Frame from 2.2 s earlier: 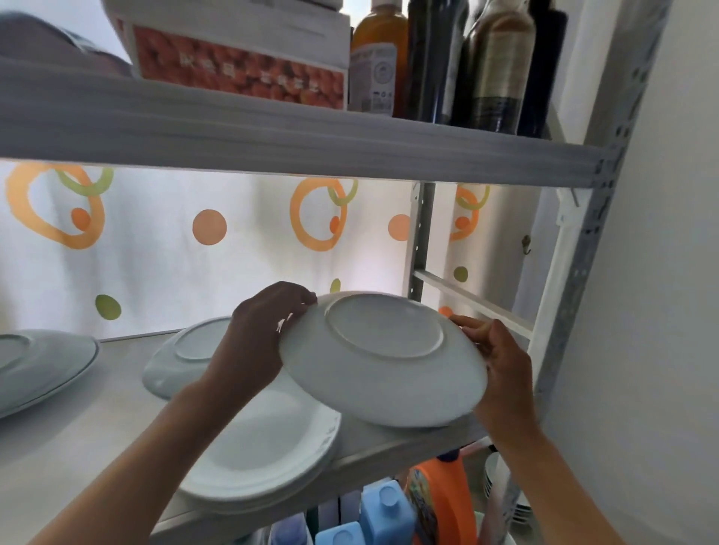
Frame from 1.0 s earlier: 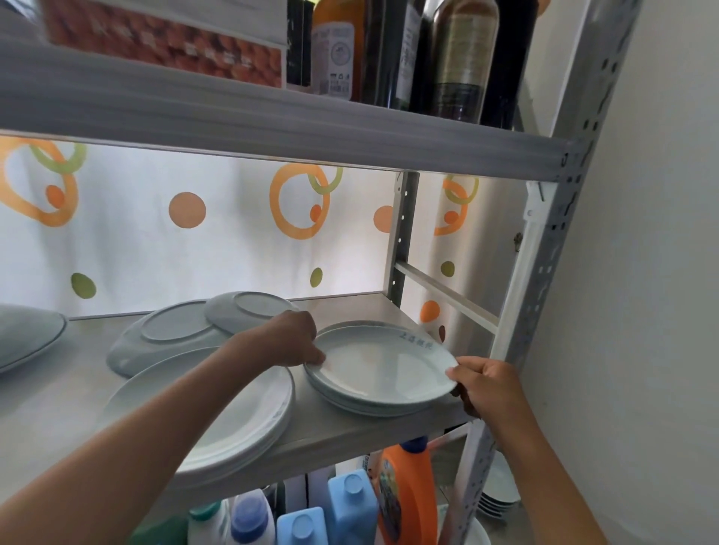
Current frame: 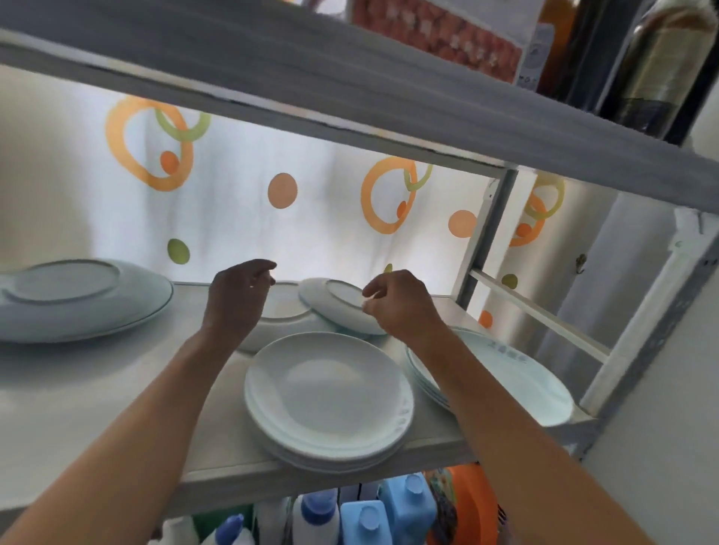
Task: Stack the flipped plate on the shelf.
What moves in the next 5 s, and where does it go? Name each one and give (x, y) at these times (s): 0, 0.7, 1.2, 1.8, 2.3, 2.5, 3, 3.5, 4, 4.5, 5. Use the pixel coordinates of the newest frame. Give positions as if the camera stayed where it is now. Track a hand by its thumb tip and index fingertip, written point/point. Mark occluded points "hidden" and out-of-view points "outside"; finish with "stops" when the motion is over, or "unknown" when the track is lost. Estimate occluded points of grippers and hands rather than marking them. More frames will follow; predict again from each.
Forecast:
pale green ceramic plate: (340, 305) (330, 294) (356, 249) (348, 270) (351, 303) (350, 335) (349, 361) (356, 371) (353, 381) stops
left hand: (262, 277)/(274, 268) (278, 309)/(289, 311) (272, 269)/(283, 265) (287, 284)/(288, 254) (286, 300)/(282, 291) (279, 339)/(267, 337) (273, 365)/(271, 367) (284, 364)/(285, 361) (277, 288)/(283, 303) (242, 292)/(249, 300) (238, 299)/(236, 300)
right hand: (365, 304)/(363, 295) (355, 307)/(351, 302) (395, 261)/(393, 259) (394, 293)/(394, 283) (412, 311)/(421, 288) (423, 329)/(422, 326) (412, 336)/(420, 349) (416, 345)/(432, 355) (392, 298)/(387, 308) (338, 304)/(345, 304) (329, 302)/(333, 306)

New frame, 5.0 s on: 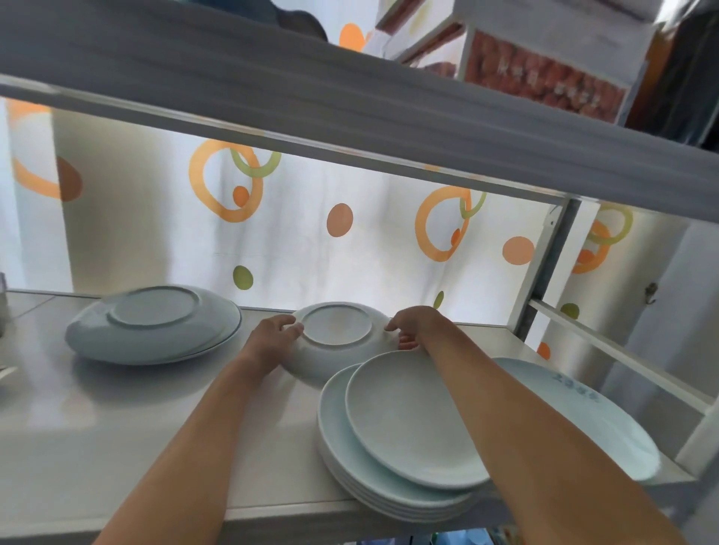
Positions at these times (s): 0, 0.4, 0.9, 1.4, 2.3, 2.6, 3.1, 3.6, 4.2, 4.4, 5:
pale green ceramic plate: (339, 338) (336, 320) (395, 288) (472, 296) (475, 320) (491, 323) (554, 338) (593, 398) (556, 401) (552, 400) (527, 400)
left hand: (302, 327)/(299, 327) (296, 311)/(296, 309) (337, 261)/(322, 275) (412, 270)/(390, 266) (383, 305)/(404, 282) (404, 307)/(424, 271) (481, 295)/(483, 295) (500, 317)/(521, 314) (430, 300)/(450, 302) (401, 294)/(420, 295) (333, 319)/(339, 317)
right hand: (387, 332)/(391, 335) (381, 299)/(374, 298) (444, 274)/(436, 267) (517, 307)/(524, 333) (534, 355)/(530, 307) (548, 359)/(544, 303) (621, 355)/(622, 319) (683, 420)/(673, 376) (658, 421)/(645, 420) (644, 414)/(636, 421) (502, 315)/(491, 307)

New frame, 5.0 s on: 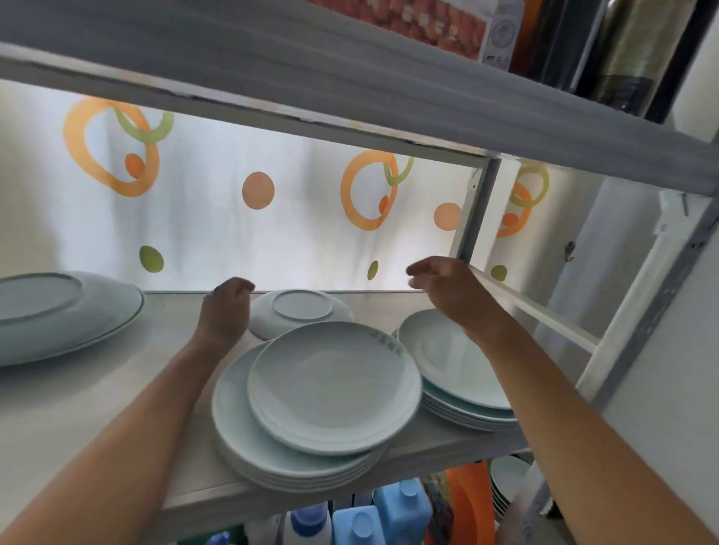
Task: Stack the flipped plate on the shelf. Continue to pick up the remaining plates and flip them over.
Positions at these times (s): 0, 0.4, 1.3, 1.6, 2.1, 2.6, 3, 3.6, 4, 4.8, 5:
pale green ceramic plate: (301, 311) (301, 311) (286, 283) (277, 264) (243, 267) (275, 286) (276, 294) (291, 339) (285, 376) (301, 374) (301, 374)
left hand: (246, 296)/(256, 294) (235, 311)/(249, 299) (242, 298)/(236, 295) (219, 262)/(221, 271) (178, 265)/(171, 264) (194, 246)/(218, 250) (202, 251)/(220, 253) (216, 327)/(238, 311) (202, 376)/(226, 351) (104, 323)/(127, 293) outside/(28, 289)
right hand: (412, 278)/(403, 271) (347, 301)/(358, 301) (314, 253)/(309, 254) (311, 241)/(301, 231) (309, 251)/(299, 241) (343, 285)/(336, 264) (346, 293)/(340, 270) (357, 334)/(357, 341) (358, 362)/(355, 365) (223, 302)/(204, 283) (101, 288)/(64, 253)

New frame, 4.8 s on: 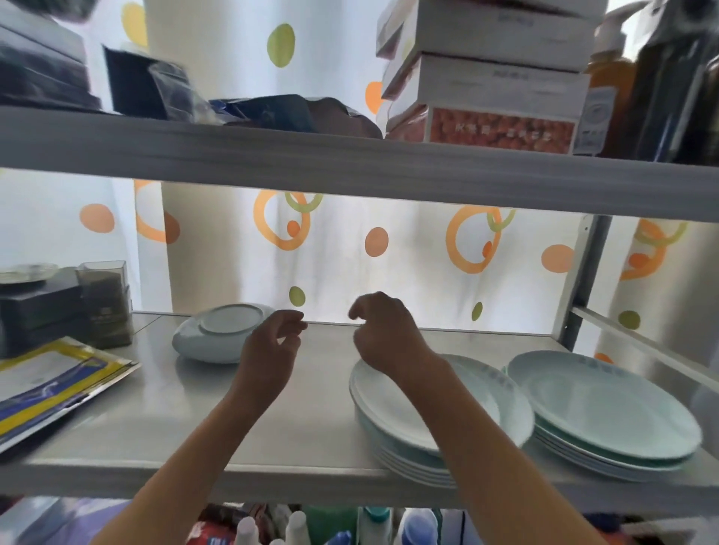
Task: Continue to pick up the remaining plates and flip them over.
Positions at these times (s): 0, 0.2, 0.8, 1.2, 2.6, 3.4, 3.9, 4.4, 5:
pale green ceramic plate: (222, 333) (222, 333) (231, 331) (237, 335) (215, 322) (233, 316) (376, 323) (458, 377) (450, 387)
left hand: (290, 338)/(303, 319) (236, 328)/(252, 313) (206, 314)/(181, 326) (208, 325)/(188, 314) (160, 313)/(164, 304) (178, 320)/(183, 302) (325, 335)/(320, 331) (394, 358)/(395, 343) (395, 353)/(393, 356)
right hand: (367, 327)/(352, 313) (298, 313)/(278, 291) (251, 315)/(292, 318) (243, 326)/(281, 325) (275, 331)/(265, 291) (285, 297)/(277, 280) (438, 298)/(441, 304) (536, 358)/(529, 370) (513, 370)/(519, 380)

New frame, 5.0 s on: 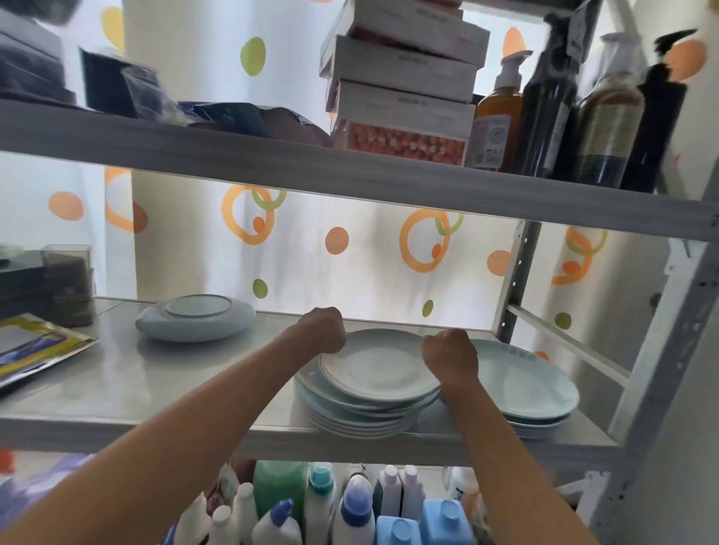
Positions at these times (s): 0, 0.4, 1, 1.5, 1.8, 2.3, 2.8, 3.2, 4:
pale green ceramic plate: (197, 317) (197, 317) (197, 317) (197, 317) (196, 314) (196, 315) (195, 277) (180, 285) (186, 295)
left hand: (334, 333)/(332, 335) (301, 305)/(302, 316) (164, 290)/(183, 300) (145, 293)/(145, 303) (179, 306)/(149, 312) (168, 307)/(141, 305) (131, 268)/(151, 269) (89, 266)/(123, 272) (133, 298)/(130, 276)
right hand: (431, 348)/(434, 354) (378, 320)/(389, 321) (219, 299)/(213, 305) (224, 301)/(252, 315) (205, 306)/(254, 319) (211, 305)/(250, 322) (222, 290)/(253, 281) (252, 269)/(243, 272) (236, 271)/(241, 265)

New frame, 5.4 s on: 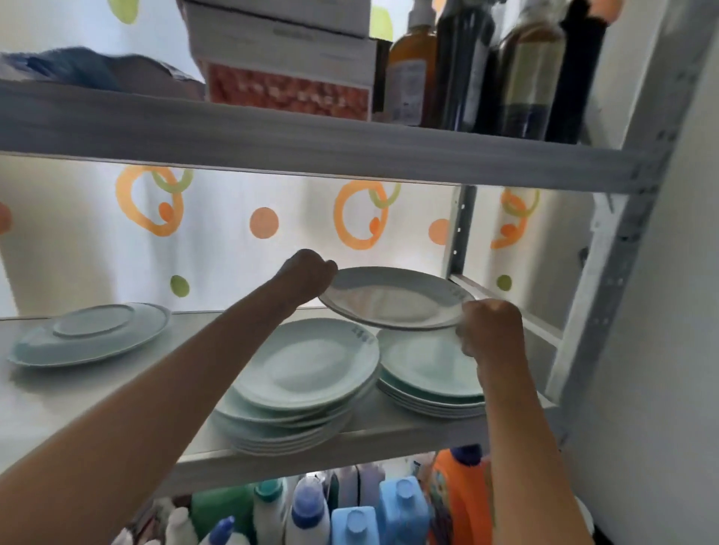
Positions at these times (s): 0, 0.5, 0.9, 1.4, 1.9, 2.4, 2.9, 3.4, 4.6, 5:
pale green ceramic plate: (395, 298) (443, 344) (444, 357) (440, 352) (440, 352) (440, 352) (440, 352) (440, 352) hidden hidden
pale green ceramic plate: (91, 331) (91, 331) (91, 331) (91, 331) (91, 331) (91, 331) (91, 331) (97, 334) (74, 299) (27, 285)
left hand: (327, 263)/(327, 274) (391, 317)/(382, 315) unknown

